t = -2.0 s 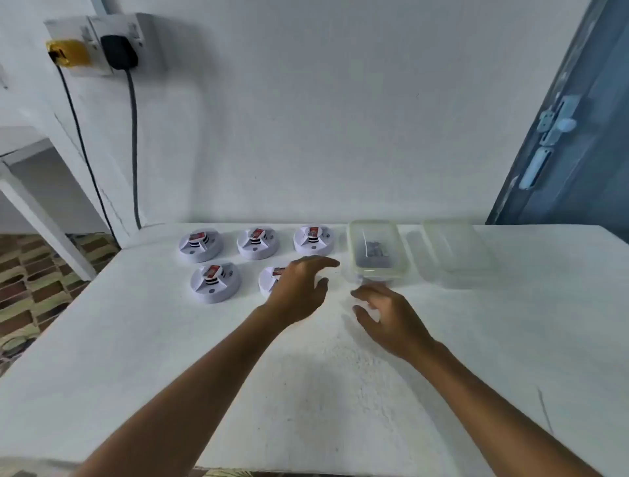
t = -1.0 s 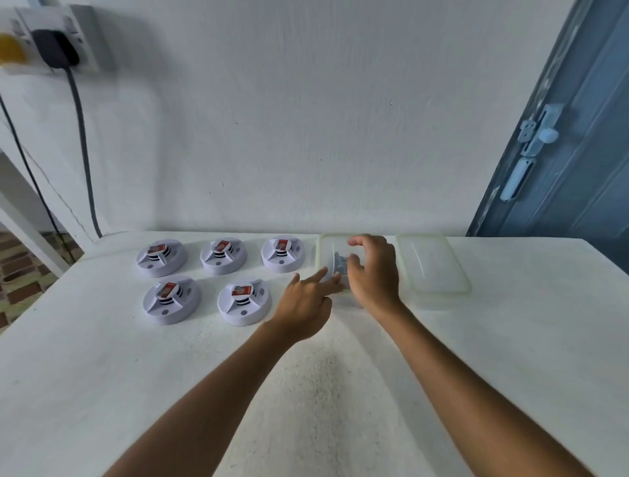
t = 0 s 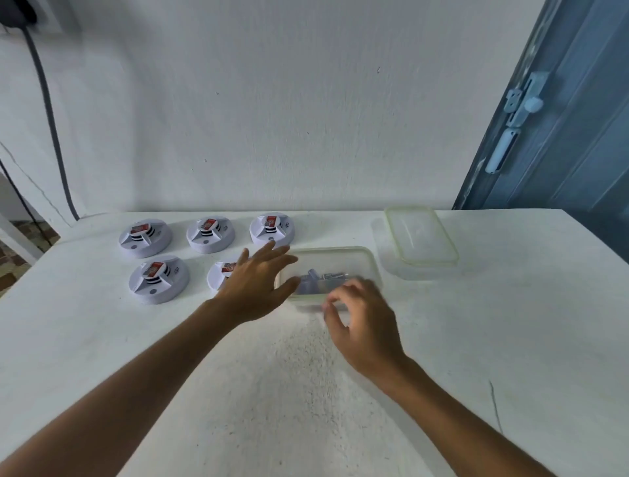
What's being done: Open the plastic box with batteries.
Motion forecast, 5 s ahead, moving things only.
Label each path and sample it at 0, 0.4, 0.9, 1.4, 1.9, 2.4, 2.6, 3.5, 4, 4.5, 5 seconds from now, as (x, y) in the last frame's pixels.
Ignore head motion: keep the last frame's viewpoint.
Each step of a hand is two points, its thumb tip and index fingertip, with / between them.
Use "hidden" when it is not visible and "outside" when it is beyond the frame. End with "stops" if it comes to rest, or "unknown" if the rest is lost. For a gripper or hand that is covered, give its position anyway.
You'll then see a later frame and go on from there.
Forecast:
left hand: (298, 276)/(297, 255) (310, 283)/(313, 261) (309, 284)/(307, 272) (315, 298)/(303, 266) (322, 275)/(304, 240) (323, 275)/(304, 241) (324, 275)/(304, 242) (326, 313)/(326, 290) (307, 275)/(295, 249) (311, 278)/(293, 253) (310, 278)/(293, 255)
right hand: (324, 299)/(326, 304) (322, 293)/(325, 296) (279, 341)/(284, 353) (341, 257)/(349, 256) (333, 292)/(349, 312) (315, 307)/(317, 312) (313, 305)/(315, 310) (329, 250)/(332, 233) (325, 286)/(334, 266) (318, 291)/(324, 289) (315, 285)/(319, 290)

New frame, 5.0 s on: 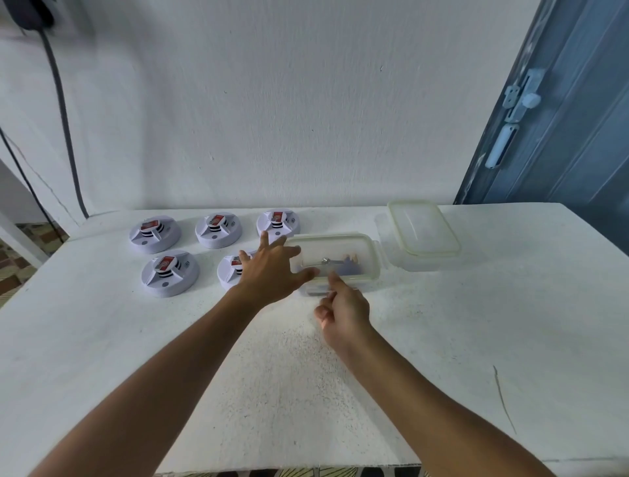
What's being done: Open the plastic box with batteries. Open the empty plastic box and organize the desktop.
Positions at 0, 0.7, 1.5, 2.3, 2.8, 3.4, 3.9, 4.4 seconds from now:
clear plastic box of batteries: (331, 268) (341, 280) (340, 279) (331, 261) (347, 228) (339, 248) (340, 246) (346, 245)
clear green-rimmed lid: (331, 259) (340, 271) (333, 241) (272, 231) (329, 259) (339, 266) stops
left hand: (318, 269)/(300, 248) (314, 243)/(294, 217) (303, 230)/(294, 224) (262, 220)/(263, 216) (305, 244)/(310, 238) (303, 259)/(308, 260) (299, 256)/(301, 262) (417, 221)/(419, 209)
right hand: (323, 275)/(326, 280) (346, 268)/(379, 234) (358, 237)/(371, 239) (339, 300)/(334, 292) (355, 268)/(352, 263) (348, 289)/(340, 279) (340, 270)/(333, 263) (436, 257)/(435, 262)

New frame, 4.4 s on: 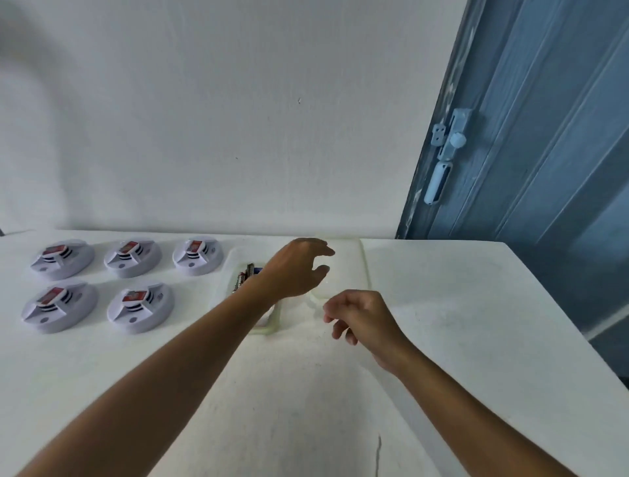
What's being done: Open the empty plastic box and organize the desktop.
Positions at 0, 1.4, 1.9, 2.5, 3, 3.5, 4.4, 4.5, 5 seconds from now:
empty clear plastic box: (337, 278) (354, 287) (353, 292) (353, 289) (348, 284) stops
clear green-rimmed lid: (339, 269) (357, 277) (356, 283) (355, 280) (350, 275) stops
left hand: (325, 263)/(332, 249) (344, 275)/(345, 259) (343, 282)/(351, 267) (345, 282)/(349, 264) (351, 284)/(344, 263) (345, 290)/(345, 257) (365, 297)/(343, 266) (369, 299)/(341, 270) (344, 282)/(340, 261)
right hand: (331, 308)/(327, 314) (353, 297)/(357, 300) (348, 297)/(353, 305) (400, 276)/(405, 279) (370, 302)/(374, 300) (345, 304)/(361, 302) (369, 267)/(375, 264) (368, 271)/(375, 266) (345, 296)/(351, 300)

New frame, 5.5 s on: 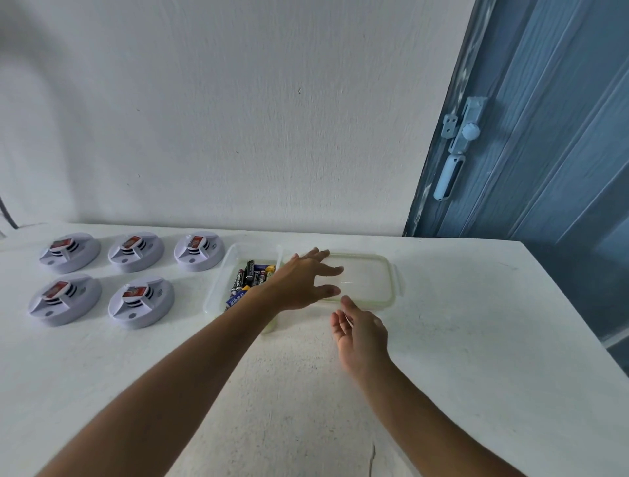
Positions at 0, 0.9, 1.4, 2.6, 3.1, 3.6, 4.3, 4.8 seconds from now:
empty clear plastic box: (348, 287) (348, 287) (363, 286) (355, 288) (366, 276) (363, 269) (357, 283) (351, 279)
clear green-rimmed lid: (349, 279) (348, 278) (365, 278) (331, 233) (310, 239) (350, 289) (353, 295) (353, 295)
left hand: (339, 286)/(342, 262) (357, 304)/(347, 283) (352, 291)/(344, 268) (351, 208)/(321, 190) (281, 231)/(277, 199) (316, 279)/(311, 266) (313, 294)/(315, 281) (274, 294)/(270, 249)
right hand: (343, 296)/(347, 301) (397, 266)/(401, 263) (375, 317)/(379, 315) (329, 250)/(335, 229) (374, 323)/(361, 317) (371, 322)/(347, 297) (350, 319)/(333, 302) (314, 306)/(307, 292)

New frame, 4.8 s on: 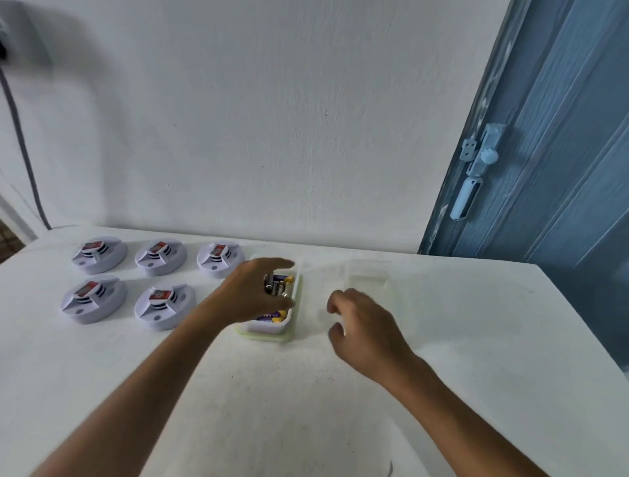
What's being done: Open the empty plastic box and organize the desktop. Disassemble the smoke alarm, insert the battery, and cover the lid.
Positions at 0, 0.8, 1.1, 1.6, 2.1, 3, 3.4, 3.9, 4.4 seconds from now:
clear plastic box of batteries: (271, 301) (268, 293) (274, 291) (278, 288) (278, 288) (282, 287) (280, 295) stops
clear green-rimmed lid: (269, 316) (270, 308) (275, 305) (279, 304) (279, 304) (283, 302) (279, 309) stops
empty clear plastic box: (371, 293) (375, 301) (369, 298) (364, 296) (364, 296) (364, 292) (362, 302) stops
white round smoke alarm: (164, 306) (164, 306) (164, 306) (164, 306) (164, 306) (164, 306) (164, 306) (166, 304) (141, 299)
left hand: (295, 303)/(292, 260) (273, 330)/(235, 285) (279, 329)/(248, 288) (290, 319)/(275, 283) (342, 356)/(344, 353) (282, 319)/(289, 311) (254, 301)/(252, 286) (190, 323)/(186, 277) (130, 275)/(169, 281)
right hand: (334, 317)/(327, 303) (392, 309)/(402, 316) (388, 311)/(404, 318) (387, 305)/(397, 318) (389, 305)/(397, 308) (351, 322)/(338, 307) (319, 299)/(316, 279) (182, 308)/(186, 289) (136, 309)/(165, 282)

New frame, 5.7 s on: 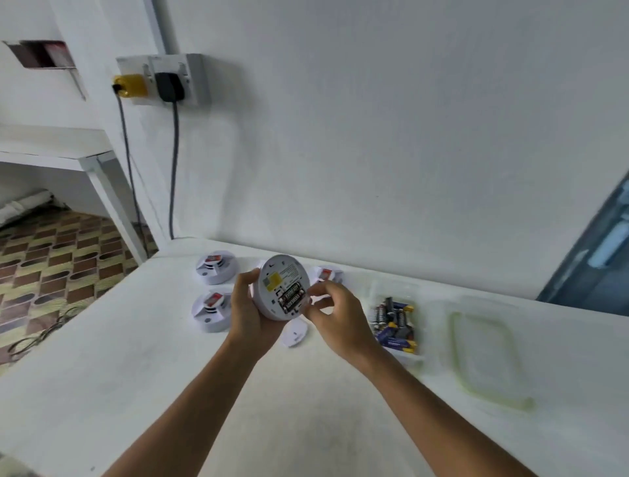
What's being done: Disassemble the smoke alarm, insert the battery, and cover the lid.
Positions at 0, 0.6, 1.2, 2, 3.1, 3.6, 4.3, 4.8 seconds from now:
white round smoke alarm: (282, 287) (497, 296) (456, 296) (443, 300) (433, 303) (424, 301) (357, 301) (356, 299)
black battery: (292, 300) (481, 308) (481, 331) hidden (471, 333) (471, 333) (471, 333) hidden
black battery: (289, 293) (289, 293) (289, 293) (442, 310) (495, 336) (489, 334) stops
left hand: (264, 272)/(292, 266) (474, 266)/(480, 262) (443, 269)/(447, 266) (418, 274)/(451, 282) (406, 275)/(431, 282) (397, 275)/(424, 278) (338, 276)/(360, 275) (330, 275)/(361, 273)
right hand: (303, 302)/(306, 293) (476, 315)/(486, 304) (479, 317)/(485, 313) (442, 314)/(442, 292) (483, 315)/(485, 322) (472, 303)/(468, 297) (416, 331)/(407, 335) (397, 299)/(400, 289)

